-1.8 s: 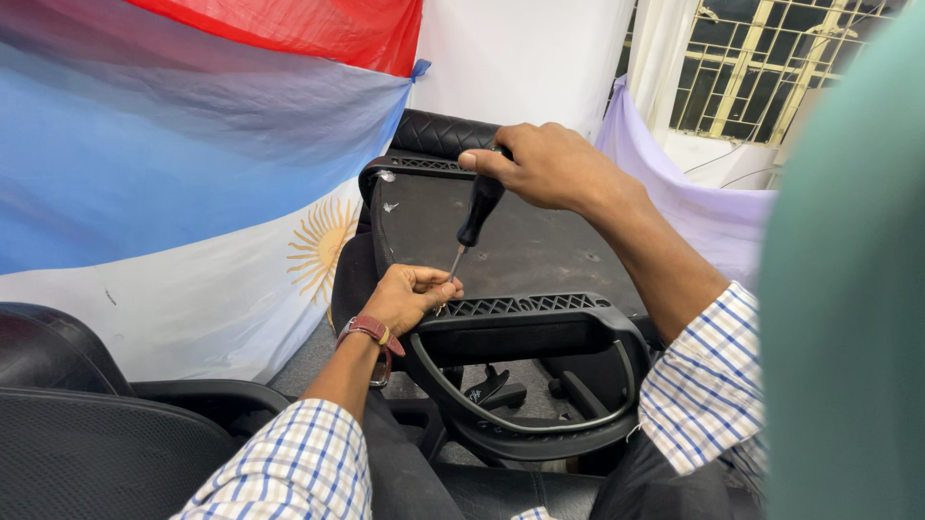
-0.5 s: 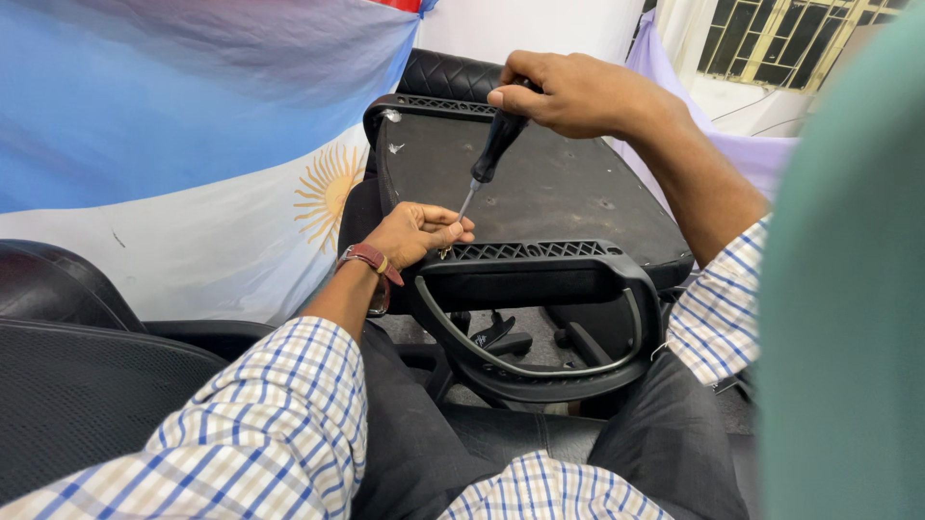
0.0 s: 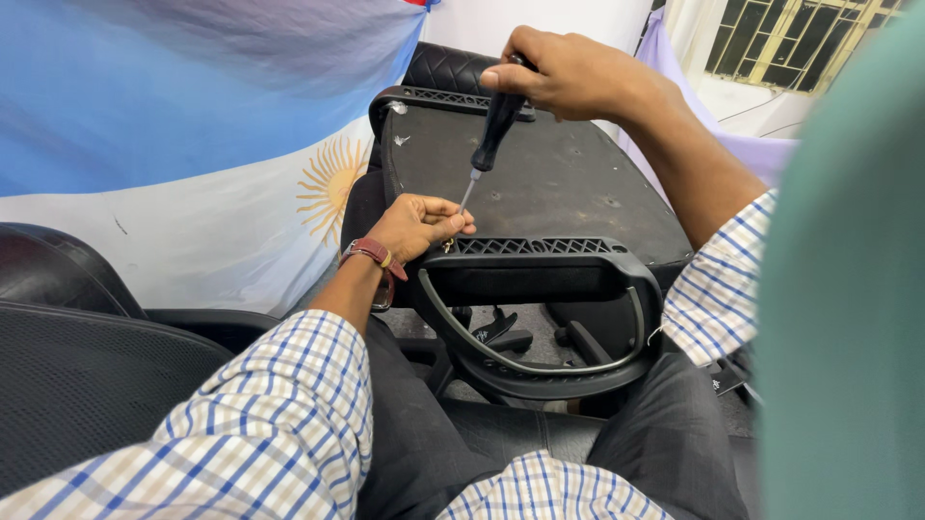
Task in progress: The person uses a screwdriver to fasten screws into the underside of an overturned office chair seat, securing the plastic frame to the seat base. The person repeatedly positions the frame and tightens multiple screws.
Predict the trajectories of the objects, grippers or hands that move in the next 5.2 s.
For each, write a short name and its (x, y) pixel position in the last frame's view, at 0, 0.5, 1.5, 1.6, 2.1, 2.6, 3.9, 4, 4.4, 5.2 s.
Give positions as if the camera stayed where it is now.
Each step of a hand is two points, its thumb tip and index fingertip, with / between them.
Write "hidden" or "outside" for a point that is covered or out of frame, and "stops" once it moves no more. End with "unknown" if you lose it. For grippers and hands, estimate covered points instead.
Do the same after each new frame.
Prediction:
black-handled screwdriver: (491, 140) (457, 139) (478, 156) (481, 155) (530, 150) (539, 177) (529, 173) (533, 179) (545, 210) (598, 258)
black plastic loop armrest: (535, 306) (535, 306) (517, 311) (517, 311) (516, 311) (515, 311) (501, 376) stops
left hand: (464, 220)/(469, 218) (459, 221)/(465, 221) (455, 263)/(463, 234) (453, 264)/(463, 240) (449, 251)/(452, 229) (442, 244)/(454, 228) (420, 250)/(453, 221) (428, 243)/(458, 213) (517, 224)/(521, 194) (577, 270)/(575, 229)
right hand: (491, 77)/(520, 73) (460, 97)/(498, 86) (489, 102)/(497, 62) (496, 108)/(508, 69) (562, 98)/(583, 70) (570, 131)/(592, 111) (565, 132)/(594, 121) (570, 136)/(597, 132) (574, 175)/(599, 168) (626, 225)/(622, 232)

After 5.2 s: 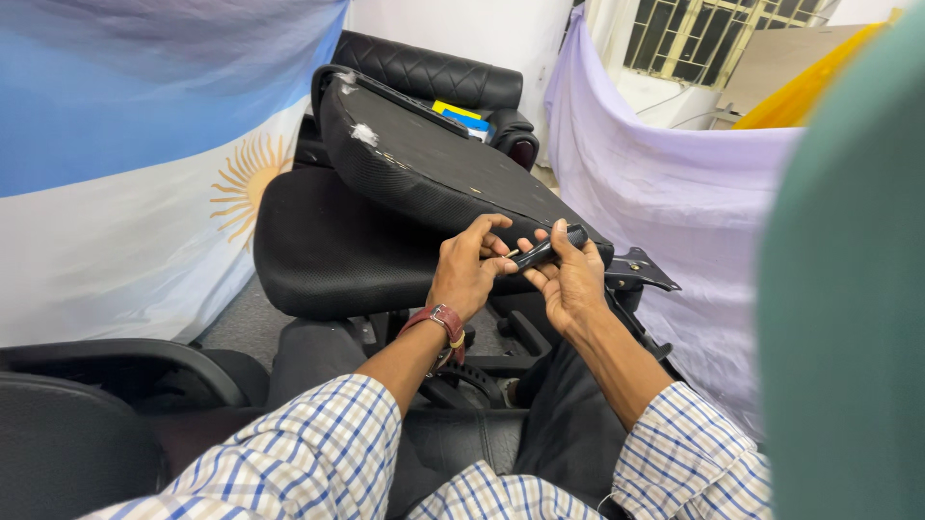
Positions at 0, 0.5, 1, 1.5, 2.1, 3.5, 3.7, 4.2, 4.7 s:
black-handled screwdriver: (535, 254) (632, 324) (692, 409) (722, 493) (719, 464) (468, 247) (459, 244) (438, 285) (522, 291)
black office chair seat: (441, 166) (441, 166) (441, 166) (441, 166) (441, 166) (442, 176) (429, 161) (426, 173) (419, 169)
left hand: (513, 267)/(512, 225) (613, 322)/(621, 291) (686, 392)/(700, 380) (715, 467)/(730, 460) (699, 436)/(708, 432) (393, 123)/(385, 97) (382, 119)/(323, 92) (346, 181)/(277, 150) (418, 233)/(327, 218)
right hand: (561, 222)/(559, 229) (661, 291)/(659, 301) (725, 376)/(715, 392) (745, 447)/(744, 466) (714, 406)/(727, 414) (440, 171)/(447, 186) (419, 168)/(430, 182) (391, 214)/(443, 208) (463, 251)/(488, 224)

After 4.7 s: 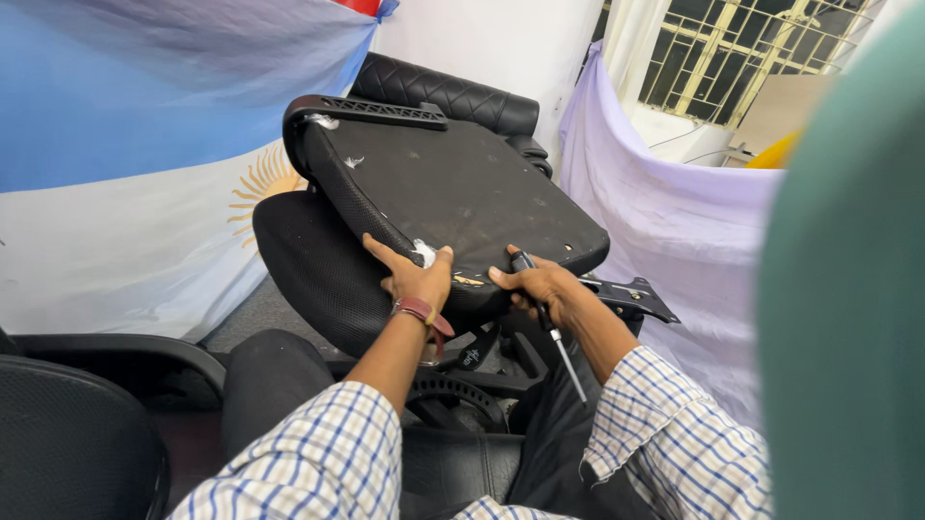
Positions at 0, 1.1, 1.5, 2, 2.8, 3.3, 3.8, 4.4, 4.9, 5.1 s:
black-handled screwdriver: (545, 315) (509, 267) (521, 252) (493, 252) (492, 251) (502, 255) (512, 255) (476, 277) (450, 283) (466, 273)
black office chair seat: (451, 195) (436, 197) (432, 193) (453, 186) (453, 195) (453, 195) (453, 194) (411, 208) (392, 228) (403, 222)
black plastic loop armrest: (354, 113) (354, 113) (354, 113) (354, 113) (352, 146) (349, 156) (309, 202) (186, 320) (173, 339) (195, 321)
left hand: (447, 256)/(359, 239) (373, 191)/(300, 196) (410, 209)/(341, 229) (469, 218)/(392, 242) (397, 172)/(283, 140) (362, 180)/(295, 143) (402, 244)/(361, 192) (366, 295)/(309, 230) (335, 321)/(276, 271) (359, 307)/(290, 254)
right hand: (489, 274)/(512, 248) (474, 274)/(486, 263) (511, 268)/(522, 231) (467, 271)/(488, 221) (464, 264)/(488, 228) (470, 257)/(498, 237) (472, 258)/(519, 236) (438, 291)/(471, 254) (415, 299)/(442, 260) (435, 286)/(459, 256)

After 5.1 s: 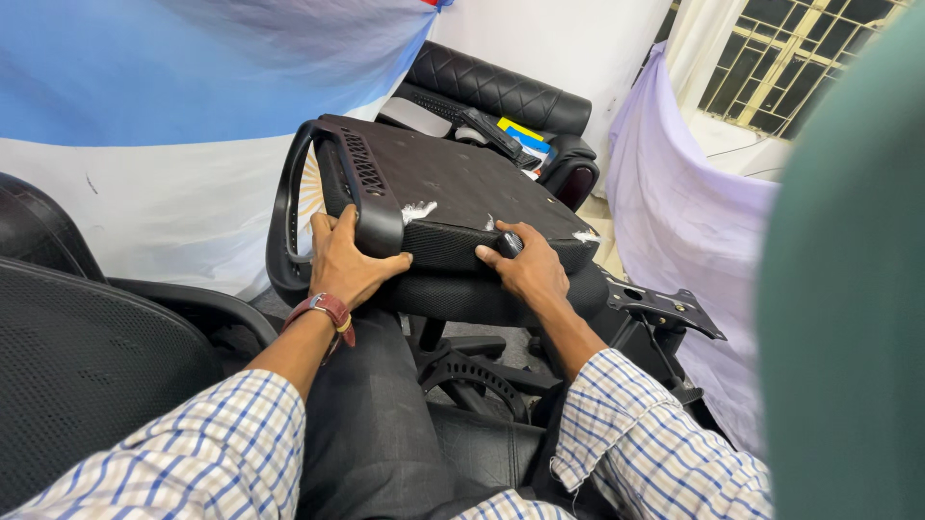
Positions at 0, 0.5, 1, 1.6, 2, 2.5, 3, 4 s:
black-handled screwdriver: (509, 246) (535, 237) (565, 234) (546, 217) (544, 218) (552, 181) (554, 165) (531, 156)
black plastic loop armrest: (330, 195) (367, 199) (402, 225) (406, 233) (408, 236) (422, 232) (427, 229) (417, 232)
left hand: (408, 264)/(351, 210) (446, 225)/(415, 223) (498, 256)/(486, 256) (523, 282)/(505, 271) (507, 284)/(488, 268) (508, 252)/(501, 222) (485, 242)/(499, 226) (485, 232)/(492, 218)
right hand: (479, 253)/(503, 230) (506, 238)/(533, 229) (540, 236)/(560, 228) (513, 225)/(532, 219) (512, 223)/(529, 220) (567, 109)/(562, 110) (585, 96)/(578, 97) (505, 110)/(554, 115)

